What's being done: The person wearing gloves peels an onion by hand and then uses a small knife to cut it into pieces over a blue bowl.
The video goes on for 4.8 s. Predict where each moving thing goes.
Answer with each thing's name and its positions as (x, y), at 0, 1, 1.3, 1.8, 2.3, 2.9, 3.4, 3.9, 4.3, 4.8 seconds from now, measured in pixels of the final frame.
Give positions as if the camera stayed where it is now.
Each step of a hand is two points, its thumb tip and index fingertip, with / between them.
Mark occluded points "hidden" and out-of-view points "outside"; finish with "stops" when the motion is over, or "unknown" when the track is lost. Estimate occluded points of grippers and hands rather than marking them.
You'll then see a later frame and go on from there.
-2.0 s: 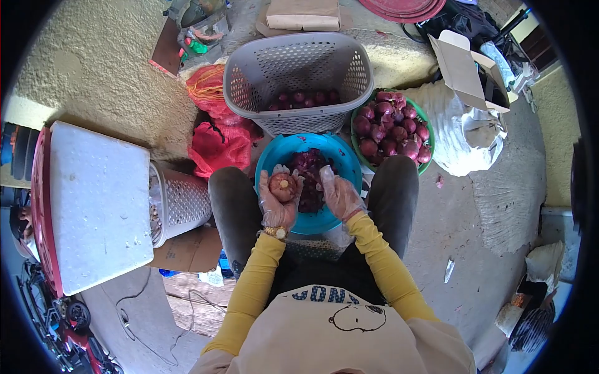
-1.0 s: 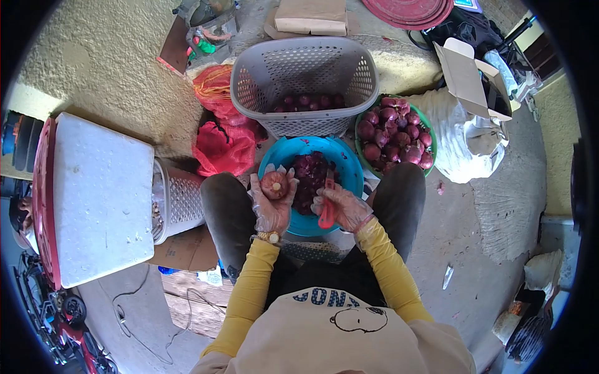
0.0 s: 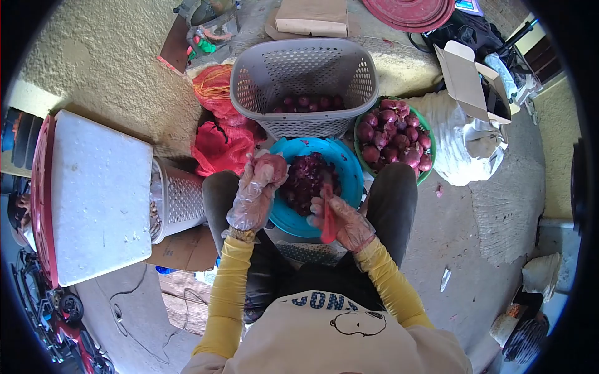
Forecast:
red onion: (271, 169) (285, 173) (285, 176) (288, 179) (297, 186) (298, 185) (297, 187) (299, 189) (300, 193) (301, 196)
small red-handled knife: (328, 208) (330, 189) (330, 190) (332, 193) (323, 177) (323, 180) (322, 179) (322, 181) stops
left hand: (259, 168)/(265, 154) (267, 159)/(281, 153) (266, 158)/(284, 156) (262, 160)/(284, 156) (280, 161)/(303, 161) (282, 161)/(305, 160) (282, 161)/(308, 162) (281, 159)/(308, 166) (288, 161)/(317, 172) (295, 168)/(318, 175)
right hand: (333, 203)/(321, 195) (331, 199)/(323, 195) (332, 199)/(325, 195) (332, 197)/(323, 189) (304, 202)/(325, 179) (305, 201)/(326, 180) (306, 193)/(320, 187) (308, 205)/(325, 184) (312, 208)/(326, 181) (313, 206)/(324, 186)

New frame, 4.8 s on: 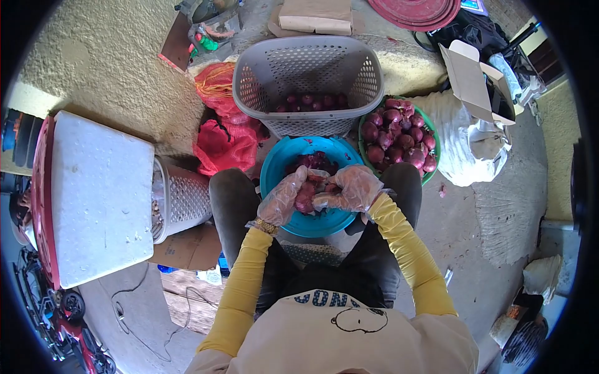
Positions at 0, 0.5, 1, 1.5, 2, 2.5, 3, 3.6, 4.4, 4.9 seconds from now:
red onion: (305, 197) (305, 197) (307, 196) (305, 196) (305, 196) (305, 198) (306, 196) (297, 186) (283, 174) (301, 183)
small red-handled knife: (330, 186) (330, 186) (330, 185) (329, 187) (330, 189) (329, 193) (327, 188) (324, 199) (329, 178) (322, 178)
left hand: (300, 170)/(322, 176) (301, 169)/(322, 176) (302, 169)/(321, 175) (302, 167)/(322, 175) (302, 173)/(320, 178) (312, 210)/(317, 176) (312, 203)/(314, 174) (293, 168)/(305, 169) (267, 159)/(280, 157) (289, 160)/(306, 165)
right hand: (317, 208)/(328, 188) (318, 209)/(330, 184) (319, 208)/(330, 183) (318, 205)/(328, 190) (318, 204)/(328, 196) (319, 212)/(333, 193) (315, 211)/(325, 181) (312, 215)/(325, 202) (315, 192)/(334, 183) (309, 203)/(325, 177)

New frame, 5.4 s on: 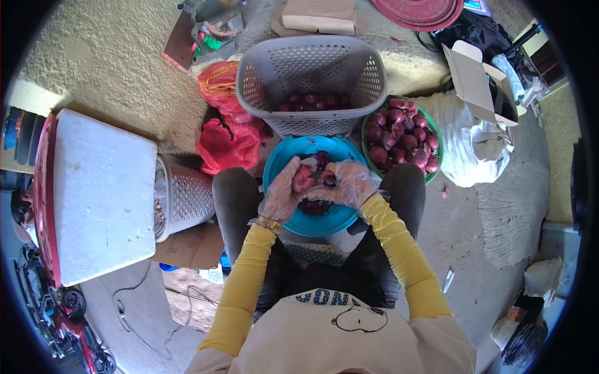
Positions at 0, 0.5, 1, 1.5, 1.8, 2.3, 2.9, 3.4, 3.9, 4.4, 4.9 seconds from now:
red onion: (302, 180) (303, 180) (302, 180) (304, 181) (304, 180) (292, 177) (303, 181) (307, 189) stops
small red-handled knife: (326, 176) (325, 180) (327, 177) (325, 180) (325, 186) (333, 188) (332, 172) (330, 182) (330, 184) stops
left hand: (293, 159)/(307, 163) (294, 159)/(313, 162) (291, 160)/(307, 162) (295, 161)/(312, 164) (293, 161)/(311, 163) (275, 158)/(292, 160) (292, 159)/(305, 163) (300, 161)/(320, 171) (302, 162)/(322, 173) (303, 170)/(315, 177) (304, 168)/(318, 175)
right hand: (311, 198)/(330, 178) (310, 197)/(322, 177) (312, 199)/(329, 180) (312, 199)/(327, 179) (311, 199)/(323, 183) (317, 201)/(334, 190) (319, 196)/(334, 176) (319, 201)/(330, 178) (318, 197)/(332, 187) (317, 204)/(328, 189) (314, 203)/(329, 192)

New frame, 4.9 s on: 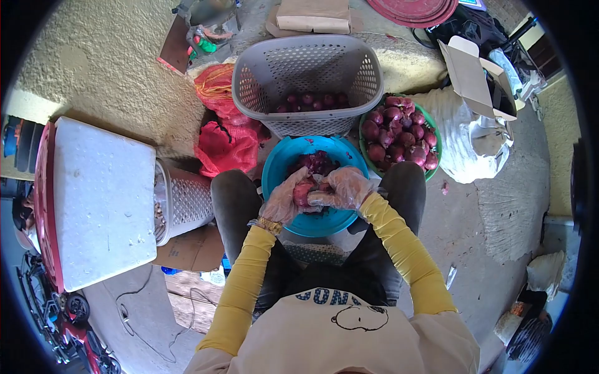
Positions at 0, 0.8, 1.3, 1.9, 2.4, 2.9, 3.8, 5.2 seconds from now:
red onion: (303, 193) (293, 181) (291, 173) (295, 182) (304, 189) (304, 191) (301, 187) (295, 176)
small red-handled knife: (325, 187) (326, 200) (334, 190) (335, 169) (327, 180) (326, 184) (325, 187) (330, 196)
left hand: (301, 169)/(315, 175) (288, 162)/(297, 163) (273, 158)/(290, 158) (275, 158)/(301, 166) (292, 161)/(315, 175) (293, 162)/(315, 178) (286, 161)/(306, 170) (279, 158)/(295, 162)
right hand: (312, 204)/(327, 192) (317, 216)/(330, 202) (321, 199)/(344, 190) (321, 191)/(338, 173) (317, 202)/(330, 176) (316, 203)/(330, 182) (315, 210)/(330, 192) (321, 207)/(340, 199)

